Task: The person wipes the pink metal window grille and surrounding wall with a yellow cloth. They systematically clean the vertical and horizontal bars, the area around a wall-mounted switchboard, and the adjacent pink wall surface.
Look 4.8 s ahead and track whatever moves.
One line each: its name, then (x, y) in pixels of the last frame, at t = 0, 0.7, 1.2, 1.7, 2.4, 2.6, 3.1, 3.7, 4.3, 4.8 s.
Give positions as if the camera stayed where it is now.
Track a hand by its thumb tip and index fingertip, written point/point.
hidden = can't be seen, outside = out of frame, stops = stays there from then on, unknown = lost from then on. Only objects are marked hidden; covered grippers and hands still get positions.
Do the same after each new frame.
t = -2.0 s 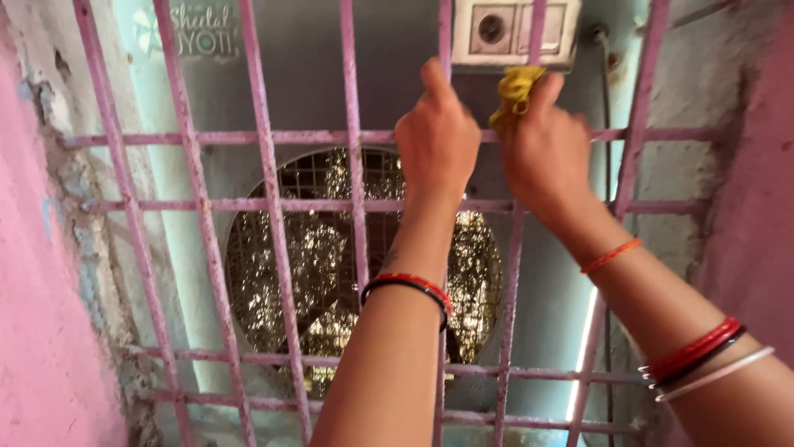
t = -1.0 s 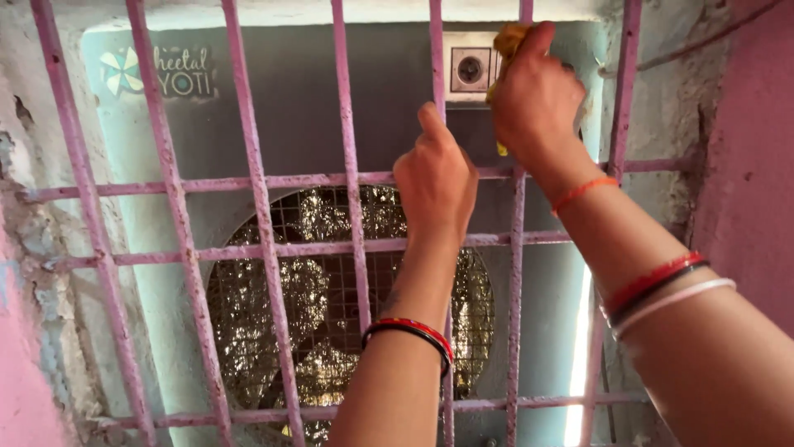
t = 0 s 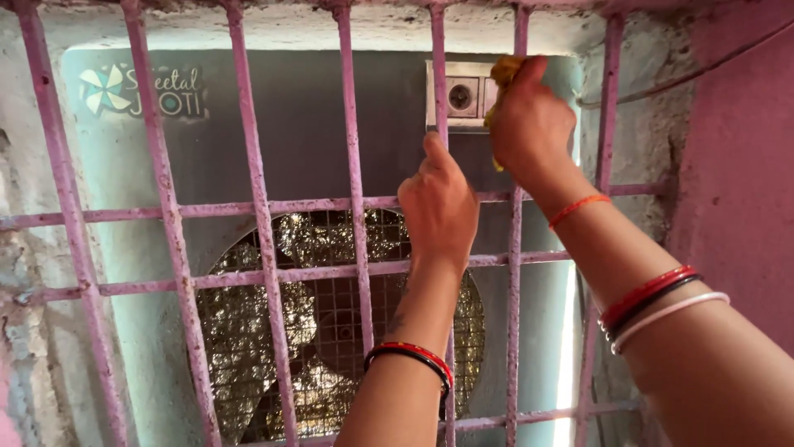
yellow cloth: (501, 82) (503, 146) (502, 119) (501, 147) (503, 140) (502, 140) (579, 137) (582, 111) (592, 136) (588, 56)
left hand: (448, 171)/(436, 140) (446, 167)/(432, 140) (448, 168)/(433, 140) (446, 165)/(433, 142) (447, 164)/(434, 142) (446, 163)/(434, 141) (492, 183)/(448, 135) (515, 167)/(506, 169) stops
right hand: (508, 102)/(535, 78) (500, 158)/(530, 147) (499, 124)/(531, 118) (498, 159)/(530, 143) (498, 150)/(526, 130) (500, 159)/(524, 138) (570, 161)/(596, 136) (573, 128)/(609, 106) (581, 146)/(601, 146) (581, 68)/(609, 62)

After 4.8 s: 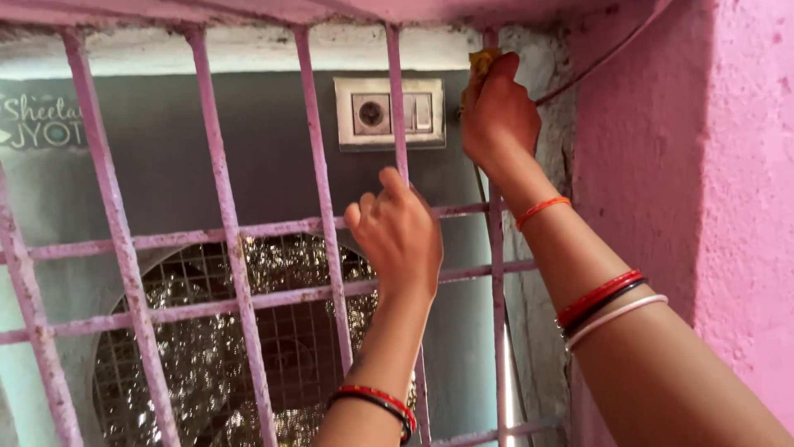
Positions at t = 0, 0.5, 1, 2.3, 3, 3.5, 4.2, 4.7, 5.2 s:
yellow cloth: (480, 70) (480, 142) (479, 128) (473, 91) (476, 167) (470, 66) (486, 179) (334, 185) (323, 139)
left hand: (401, 186)/(399, 189) (403, 184)/(397, 187) (404, 184)/(399, 190) (406, 185)/(401, 190) (410, 181)/(401, 190) (407, 181)/(400, 187) (413, 284)/(390, 221) (298, 287)/(273, 218) (294, 215)/(210, 159)
right hand: (473, 81)/(502, 74) (473, 155)/(501, 140) (474, 139)/(503, 125) (478, 104)/(500, 89) (477, 173)/(499, 162) (476, 77)/(500, 56) (492, 171)/(499, 161) (346, 199)/(351, 174) (315, 144)/(342, 134)

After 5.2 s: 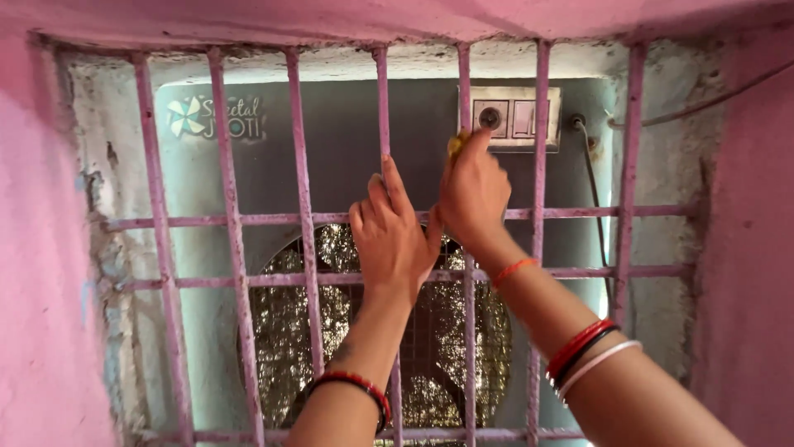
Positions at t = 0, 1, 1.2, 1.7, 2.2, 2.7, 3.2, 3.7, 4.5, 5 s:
yellow cloth: (457, 145) (446, 174) (442, 133) (445, 197) (441, 100) (441, 191) (435, 119) (439, 182) (364, 194) (373, 60)
left hand: (433, 210)/(379, 159) (421, 201)/(371, 170) (419, 204)/(372, 174) (421, 207)/(373, 173) (420, 203)/(374, 172) (421, 206)/(374, 174) (421, 206)/(373, 174) (426, 222)/(375, 180) (329, 238)/(303, 192) (329, 193)/(293, 162)
right hand: (450, 149)/(473, 141) (455, 158)/(475, 148) (449, 105)/(473, 82) (452, 197)/(473, 187) (455, 82)/(479, 66) (452, 190)/(471, 182) (450, 98)/(485, 71) (455, 158)/(478, 148) (349, 215)/(389, 180) (373, 85)/(400, 67)

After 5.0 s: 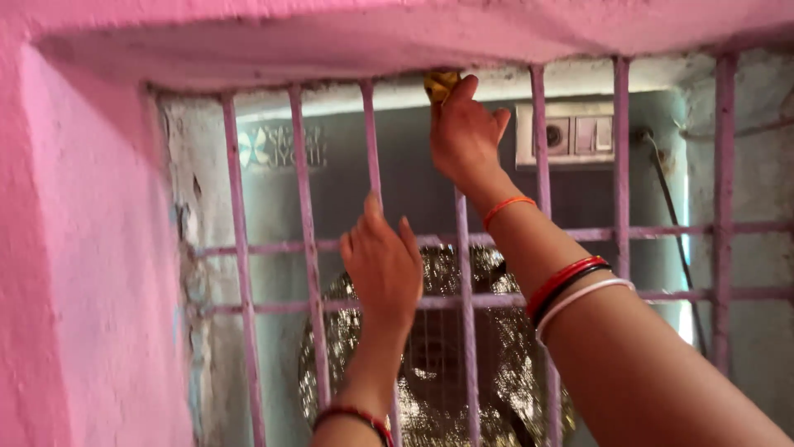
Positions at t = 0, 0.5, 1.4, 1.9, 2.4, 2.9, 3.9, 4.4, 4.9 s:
yellow cloth: (440, 86) (446, 171) (442, 136) (450, 214) (324, 251) (383, 182) (364, 122) (368, 178) (371, 182)
left hand: (405, 217)/(373, 189) (402, 224)/(370, 194) (402, 225)/(366, 194) (428, 238)/(388, 200) (332, 260)/(326, 248) (400, 214)/(368, 172) (383, 132)/(357, 123) (383, 187)/(362, 181) (376, 93)/(352, 95)
right hand: (440, 109)/(467, 91) (444, 192)/(467, 179) (439, 156)/(466, 141) (455, 241)/(467, 206) (366, 315)/(368, 256) (428, 205)/(461, 151) (435, 215)/(474, 165) (411, 165)/(443, 97) (416, 172)/(437, 101)

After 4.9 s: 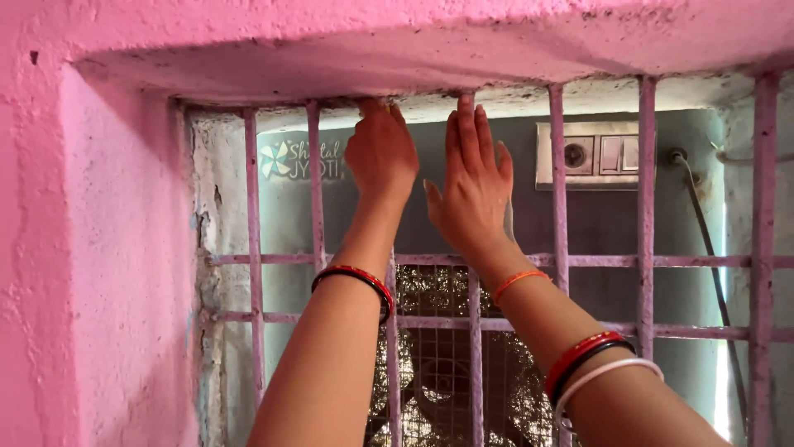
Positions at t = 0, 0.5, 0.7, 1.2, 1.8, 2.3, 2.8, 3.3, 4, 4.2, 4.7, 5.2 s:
yellow cloth: (388, 194) (391, 198) (389, 216) (389, 106) (381, 222) (296, 207) (312, 149) (330, 148) (322, 195) (336, 150) (334, 177) (329, 209)
left hand: (397, 107)/(375, 108) (399, 201)/(389, 204) (400, 221)/(387, 224) (393, 106)/(383, 114) (403, 223)/(380, 218) (325, 220)/(306, 220) (336, 162)/(317, 157) (328, 127)/(328, 144) (329, 196)/(317, 196) (326, 128)/(313, 139) (329, 170)/(321, 182) (327, 212)/(318, 216)
right hand: (434, 185)/(457, 115) (432, 183)/(456, 116) (432, 184)/(455, 117) (430, 186)/(451, 120) (425, 198)/(453, 139) (372, 218)/(402, 163) (352, 211)/(368, 167) (357, 211)/(368, 173) (355, 214)/(367, 176) (362, 212)/(366, 173) (365, 217)/(366, 186) (357, 217)/(361, 190)

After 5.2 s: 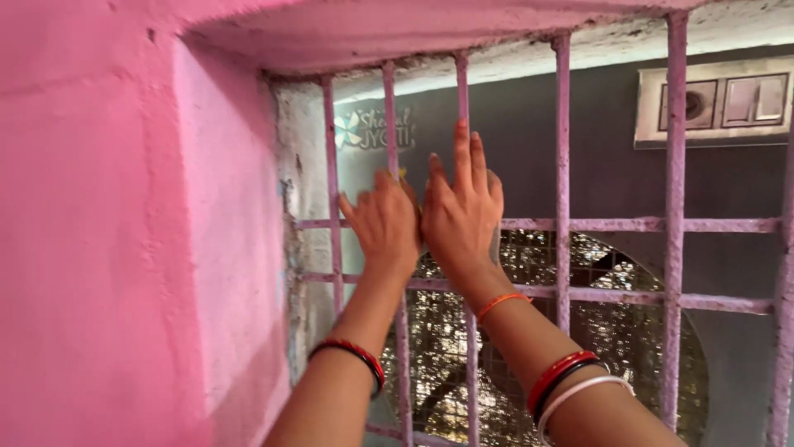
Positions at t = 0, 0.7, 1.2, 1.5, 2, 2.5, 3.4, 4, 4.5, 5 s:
yellow cloth: (403, 178) (406, 118) (393, 198) (415, 190) (410, 119) (390, 204) (328, 141) (357, 167) (353, 183) (352, 139)
left hand: (402, 180)/(392, 185) (396, 102)/(387, 114) (398, 200)/(390, 210) (395, 159)/(391, 168) (394, 96)/(384, 108) (407, 206)/(386, 202) (343, 139)/(326, 131) (340, 139)/(340, 151) (343, 159)/(335, 173) (337, 115)/(331, 129)
right hand: (433, 184)/(436, 157) (434, 187)/(433, 159) (426, 193)/(431, 165) (429, 189)/(433, 161) (431, 189)/(433, 166) (430, 190)/(434, 166) (358, 179)/(351, 141) (363, 182)/(355, 149) (360, 181)/(355, 155) (362, 182)/(359, 158)

